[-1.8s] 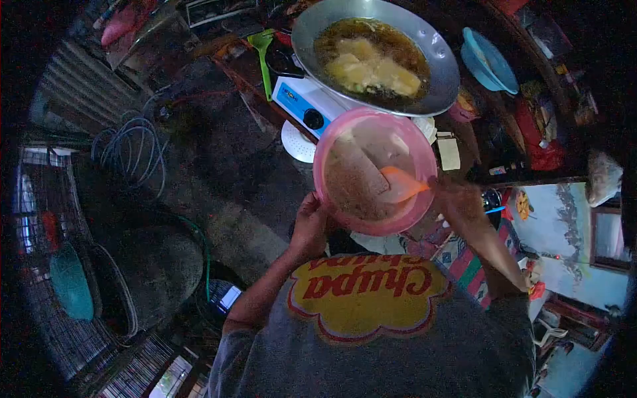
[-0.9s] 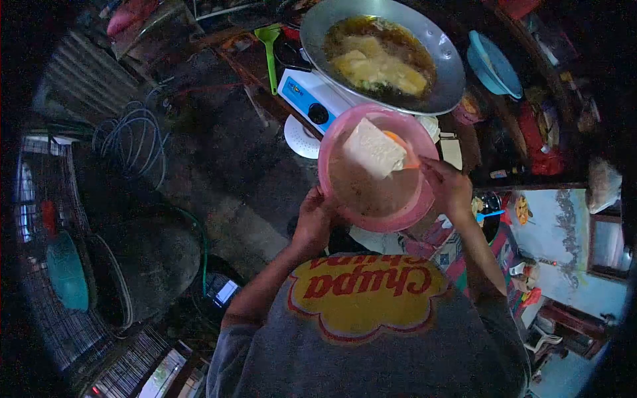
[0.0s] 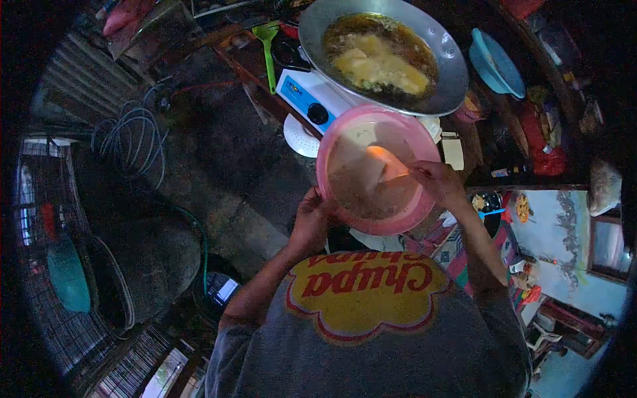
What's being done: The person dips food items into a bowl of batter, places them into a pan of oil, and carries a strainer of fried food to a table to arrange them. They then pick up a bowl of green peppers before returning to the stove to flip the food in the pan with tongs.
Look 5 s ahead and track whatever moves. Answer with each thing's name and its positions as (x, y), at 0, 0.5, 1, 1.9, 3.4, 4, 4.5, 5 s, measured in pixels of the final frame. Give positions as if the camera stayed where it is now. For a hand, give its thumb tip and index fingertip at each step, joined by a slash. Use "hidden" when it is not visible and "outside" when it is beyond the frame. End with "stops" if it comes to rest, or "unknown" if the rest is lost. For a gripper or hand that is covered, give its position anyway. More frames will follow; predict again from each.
orange plastic spoon: (390, 165) (380, 161) (406, 172) (452, 61) (403, 193) (405, 195) (399, 175) (409, 151)
white tempeh slice: (366, 171) (356, 168) (373, 177) (428, 64) (419, 59) stops
white tempeh slice: (453, 153) (453, 153) (453, 153) (453, 153) (472, 152) (364, 167) (365, 169) (370, 145)
right hand: (412, 173)/(412, 166) (398, 175)/(401, 167) (430, 183)/(427, 180) (467, 77)/(470, 80) (473, 158)/(483, 152) (430, 208)/(430, 194) (420, 189)/(420, 178) (432, 178)/(432, 161)

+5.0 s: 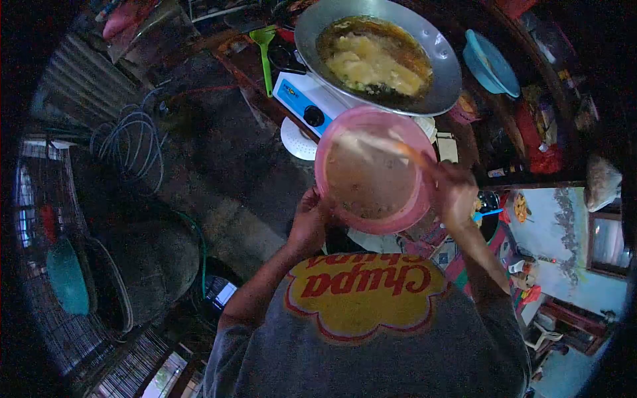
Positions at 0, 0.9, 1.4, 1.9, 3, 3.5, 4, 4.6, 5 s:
orange plastic spoon: (403, 150) (381, 163) (375, 167) (428, 136) (433, 27) (398, 183) (398, 183) (398, 183) (405, 180)
white tempeh slice: (364, 145) (358, 176) (354, 176) (396, 143) hidden hidden hidden hidden hidden
white tempeh slice: (448, 148) (448, 148) (448, 148) (448, 148) (448, 148) (452, 151) (440, 150) (433, 155) (364, 176)
right hand: (426, 176)/(425, 159) (403, 173)/(405, 167) (402, 179)/(400, 171) (458, 146)/(453, 148) (459, 45)/(452, 46) (456, 159)/(457, 153) (440, 163)/(457, 158) (452, 168)/(454, 155) (433, 192)/(430, 177)

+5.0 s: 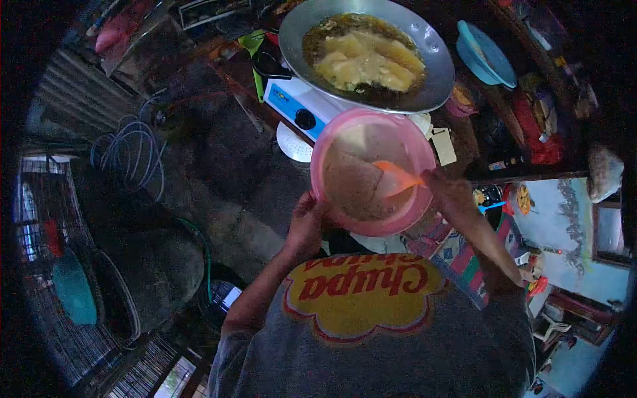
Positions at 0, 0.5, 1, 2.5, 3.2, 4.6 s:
orange plastic spoon: (399, 180) (385, 177) (386, 168) (415, 148) (416, 31) (391, 188)
white tempeh slice: (358, 177) (360, 176) (363, 176) (387, 153) (394, 35) hidden
white tempeh slice: (444, 147) (444, 147) (444, 147) (444, 147) (444, 147) (460, 144)
left hand: (326, 200)/(327, 193) (327, 198)/(329, 192) (327, 199)/(329, 193) (323, 198)/(325, 192) (324, 206)/(325, 196) (316, 209)/(315, 202)
right hand: (428, 191)/(424, 176) (403, 184)/(404, 176) (424, 182)/(414, 170) (442, 160)/(437, 159) (434, 37)/(439, 37) (459, 151)/(468, 142)

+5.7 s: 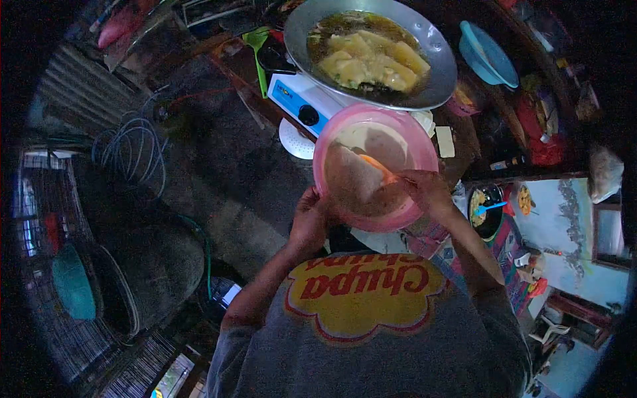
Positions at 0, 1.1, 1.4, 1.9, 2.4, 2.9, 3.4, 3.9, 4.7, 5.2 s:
orange plastic spoon: (381, 172) (407, 161) (391, 159) (377, 155) (398, 154) (425, 19) (434, 20) (399, 182) (399, 182) (408, 180)
white tempeh slice: (356, 173) (367, 161) (360, 164) (355, 164) (376, 165) (405, 22) (392, 26) hidden hidden hidden
white tempeh slice: (445, 141) (445, 141) (445, 141) (445, 141) (445, 141) (445, 141) (445, 141) (445, 141) (447, 143) (367, 173)
right hand: (402, 182)/(401, 174) (429, 170)/(430, 163) (416, 169)/(418, 162) (397, 172)/(399, 164) (425, 167)/(421, 159) (440, 31)/(436, 31) (453, 34)/(452, 34) (451, 156)/(449, 148) (456, 153)/(454, 145) (436, 188)/(430, 174)

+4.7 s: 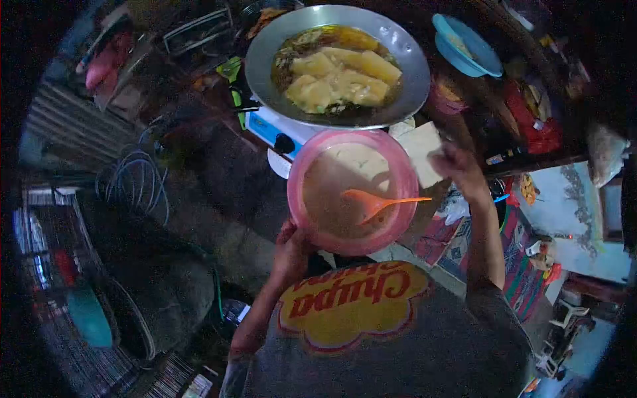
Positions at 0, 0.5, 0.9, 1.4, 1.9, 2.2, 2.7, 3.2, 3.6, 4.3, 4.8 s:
orange plastic spoon: (372, 204) (379, 202) (359, 193) (352, 186) (371, 185) (352, 184) (362, 169) (374, 168) (358, 189) (373, 179) (347, 23)
white tempeh slice: (422, 154) (337, 200) (334, 202) (327, 191) (344, 196) (339, 191) (331, 188) (337, 194) (341, 199) (345, 189) (324, 33)
right hand: (434, 162)/(432, 154) (413, 204)/(405, 191) (386, 195)/(386, 185) (389, 191)/(381, 183) (401, 186)/(403, 176) (376, 189)/(380, 181) (395, 179)/(394, 166) (416, 177)/(417, 168) (382, 194)/(387, 188) (401, 183)/(399, 179) (373, 23)/(376, 28)

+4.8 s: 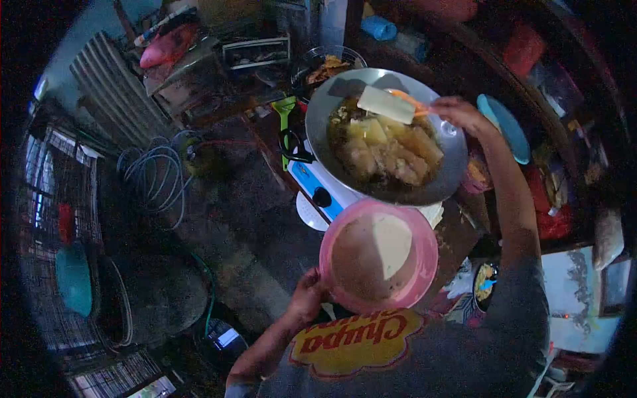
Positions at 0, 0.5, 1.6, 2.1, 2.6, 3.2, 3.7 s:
pink batter bowl: (378, 258) (378, 253) (380, 259) (403, 279) (430, 272) (433, 268) (433, 268)
orange plastic spoon: (410, 102) (375, 85) (404, 94) (418, 287) (442, 284) (454, 271) (365, 206)
white tempeh slice: (386, 104) (360, 101) hidden hidden hidden hidden hidden
left hand: (329, 277)/(331, 271) (330, 279)/(331, 274) (330, 277)/(333, 274) (348, 283)/(352, 278) (382, 272)/(387, 269) (368, 276)/(370, 266) (211, 167)/(222, 167)
right hand: (431, 105)/(432, 109) (394, 86)/(396, 80) (434, 115)/(430, 116) (443, 312)/(439, 295) (450, 304)/(450, 293) (472, 258)/(470, 253) (299, 75)/(301, 73)

